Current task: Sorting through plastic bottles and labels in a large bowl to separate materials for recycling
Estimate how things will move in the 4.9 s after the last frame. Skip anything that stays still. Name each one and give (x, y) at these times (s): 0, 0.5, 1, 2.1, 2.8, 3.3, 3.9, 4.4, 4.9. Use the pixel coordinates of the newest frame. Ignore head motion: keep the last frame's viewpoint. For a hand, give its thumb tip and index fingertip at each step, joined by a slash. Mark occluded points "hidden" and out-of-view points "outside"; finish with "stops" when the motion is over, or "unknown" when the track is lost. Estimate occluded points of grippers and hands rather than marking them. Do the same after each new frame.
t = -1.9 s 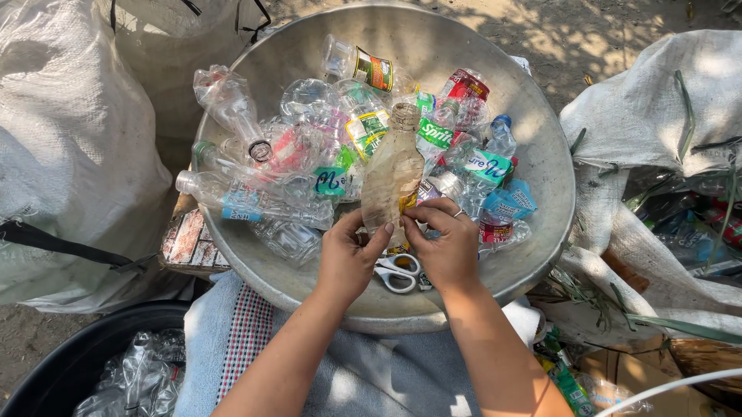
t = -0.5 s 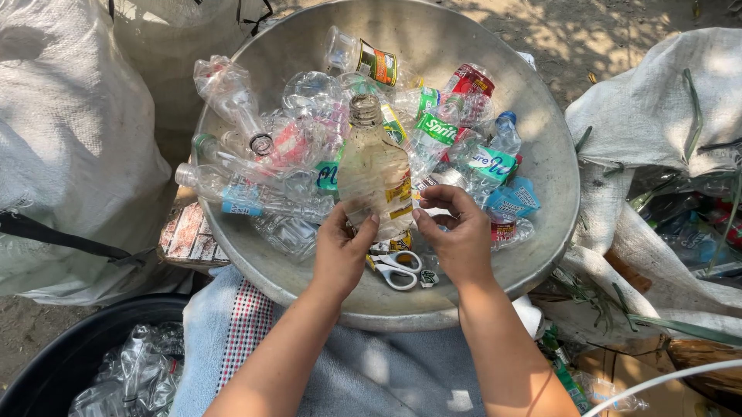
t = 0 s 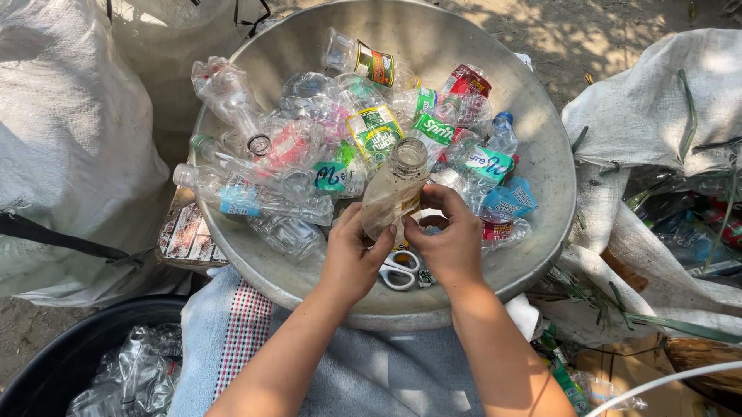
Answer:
crushed dirty clear plastic bottle with yellow-red label remnants: (392, 195) (383, 189) (386, 184) (362, 187) (369, 220) (414, 176) (412, 183) stops
left hand: (390, 226)/(390, 214) (381, 221)/(382, 207) (376, 217)/(370, 197) (345, 220)/(390, 216) (334, 191)/(381, 210) (394, 225)/(385, 196) (396, 225)/(387, 199) (398, 229)/(392, 209) (394, 225)/(388, 202)
right hand: (402, 218)/(421, 191) (415, 212)/(417, 205) (414, 213)/(414, 213) (425, 207)/(429, 205) (396, 214)/(398, 195) (437, 195)/(438, 179) (420, 202)/(443, 178) (425, 205)/(441, 180) (420, 204)/(438, 176)

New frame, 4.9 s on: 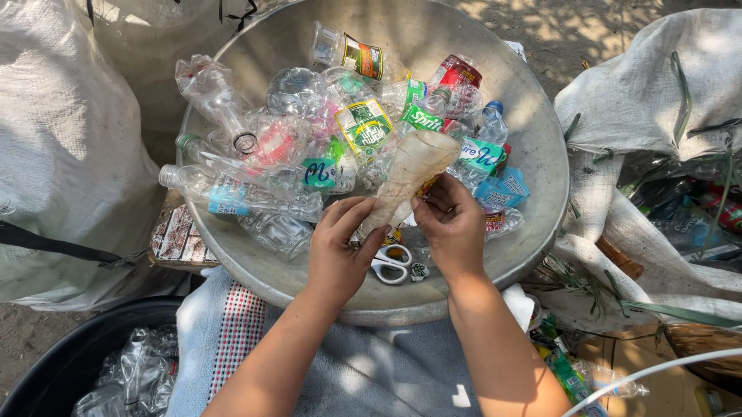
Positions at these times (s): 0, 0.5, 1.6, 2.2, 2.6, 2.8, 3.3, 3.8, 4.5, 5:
crushed dirty clear plastic bottle with yellow-red label remnants: (406, 182) (412, 185) (393, 182) (393, 203) (387, 204) (389, 211) (366, 189) (388, 201) stops
left hand: (386, 224)/(378, 201) (390, 227)/(384, 206) (382, 228)/(368, 197) (362, 225)/(373, 202) (360, 226)/(370, 206) (354, 228)/(368, 220) (358, 220)/(353, 193) (389, 251)/(381, 203) (395, 253)/(389, 216) (382, 246)/(376, 218)
right hand: (412, 202)/(429, 173) (414, 203)/(430, 178) (442, 190)/(441, 193) (448, 185)/(455, 189) (413, 207)/(415, 199) (413, 202)/(413, 203) (439, 196)/(436, 184) (400, 213)/(424, 192) (417, 205)/(422, 190) (399, 215)/(422, 202)

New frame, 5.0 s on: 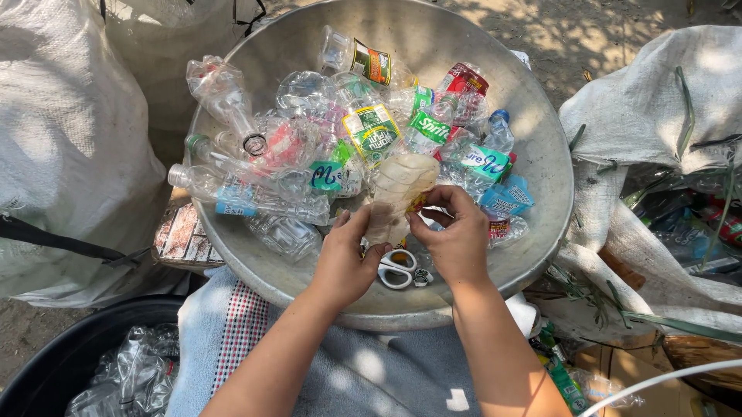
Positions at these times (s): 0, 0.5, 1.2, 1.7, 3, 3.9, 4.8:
crushed dirty clear plastic bottle with yellow-red label remnants: (395, 199) (398, 199) (396, 199) (399, 199) (395, 195) (381, 203) (374, 205)
left hand: (388, 246)/(382, 218) (383, 248)/(384, 214) (383, 248)/(382, 213) (383, 246)/(382, 215) (388, 246)/(381, 215) (378, 233)/(364, 195) (379, 219)/(369, 207)
right hand: (405, 216)/(428, 203) (403, 216)/(428, 206) (405, 217)/(425, 205) (405, 216)/(427, 206) (410, 212)/(409, 209) (409, 209)/(421, 207) (415, 204)/(427, 205)

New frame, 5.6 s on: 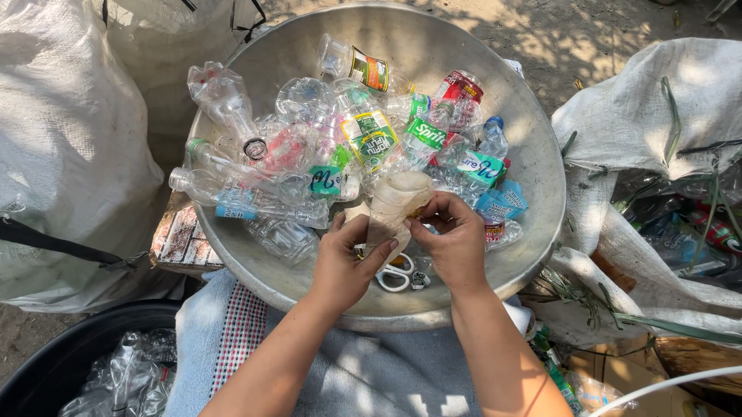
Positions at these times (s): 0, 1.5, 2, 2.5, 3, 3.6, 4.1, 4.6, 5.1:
crushed dirty clear plastic bottle with yellow-red label remnants: (393, 212) (383, 210) (388, 210) (381, 213) (384, 210) (369, 205) (391, 220) stops
left hand: (395, 240)/(375, 246) (388, 235)/(365, 240) (403, 248)/(372, 250) (385, 231)/(375, 226) (377, 226)/(369, 206) (368, 214)/(357, 200) (393, 242)/(381, 215) (395, 244)/(385, 218) (392, 239)/(381, 216)
right hand: (404, 221)/(425, 219) (408, 221)/(409, 213) (405, 217)/(407, 215) (405, 217)/(414, 210) (429, 205)/(434, 209) (435, 199)/(443, 205) (403, 214)/(421, 210) stops

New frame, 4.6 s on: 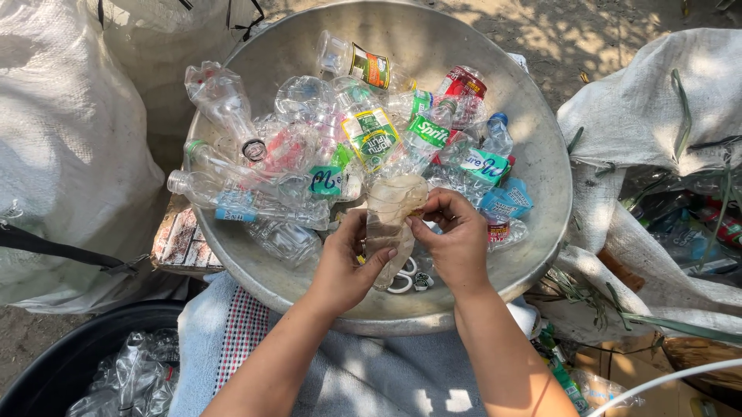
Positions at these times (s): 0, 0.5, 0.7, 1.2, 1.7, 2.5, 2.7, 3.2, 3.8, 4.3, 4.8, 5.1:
crushed dirty clear plastic bottle with yellow-red label remnants: (392, 222) (388, 222) (388, 222) (391, 223) (385, 223) (387, 226) (387, 226) (381, 222) (377, 218) (382, 224) (390, 227) (391, 227)
left hand: (395, 248)/(384, 222) (392, 243)/(380, 220) (393, 242)/(382, 219) (393, 247)/(382, 226) (385, 242)/(373, 217) (398, 249)/(380, 220) (395, 245)/(379, 220) (376, 231)/(367, 211) (367, 228)/(360, 208) (382, 241)/(373, 218) (395, 251)/(383, 226) (395, 249)/(384, 226)
right hand: (403, 219)/(423, 213) (403, 220)/(420, 214) (400, 220)/(421, 212) (402, 223)/(422, 214) (411, 223)/(420, 211) (405, 216)/(405, 217) (408, 220)/(408, 220) (414, 217)/(417, 213) (440, 203)/(441, 207) (401, 222)/(414, 211) (410, 222)/(417, 214) (411, 220)/(416, 213)

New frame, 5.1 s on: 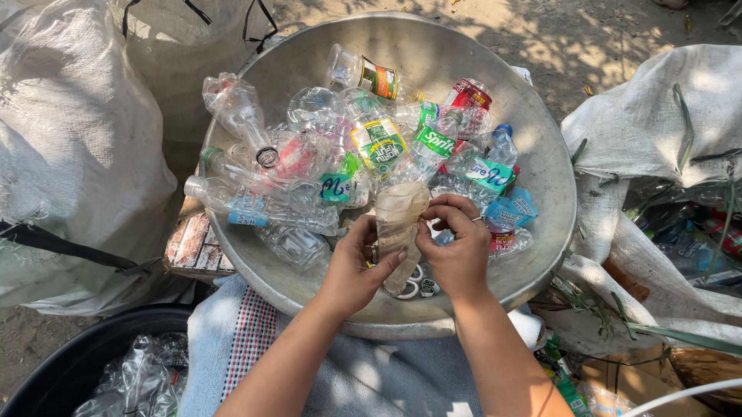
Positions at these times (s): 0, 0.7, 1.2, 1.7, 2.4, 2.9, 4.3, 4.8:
crushed dirty clear plastic bottle with yellow-red label remnants: (400, 231) (397, 229) (397, 228) (391, 224) (395, 227) (395, 222) (397, 199) (383, 196)
left hand: (404, 252)/(394, 230) (400, 249)/(391, 230) (398, 245)/(390, 224) (390, 237)/(380, 220) (384, 238)/(377, 226) (372, 239)/(388, 242) (398, 241)/(377, 203) (386, 232)/(365, 201)
right hand: (420, 224)/(424, 217) (422, 222)/(423, 217) (426, 216)/(429, 216) (419, 218)/(430, 210) (437, 213)/(446, 214) (430, 223)/(430, 212) (405, 226)/(420, 213) (401, 228)/(400, 222)

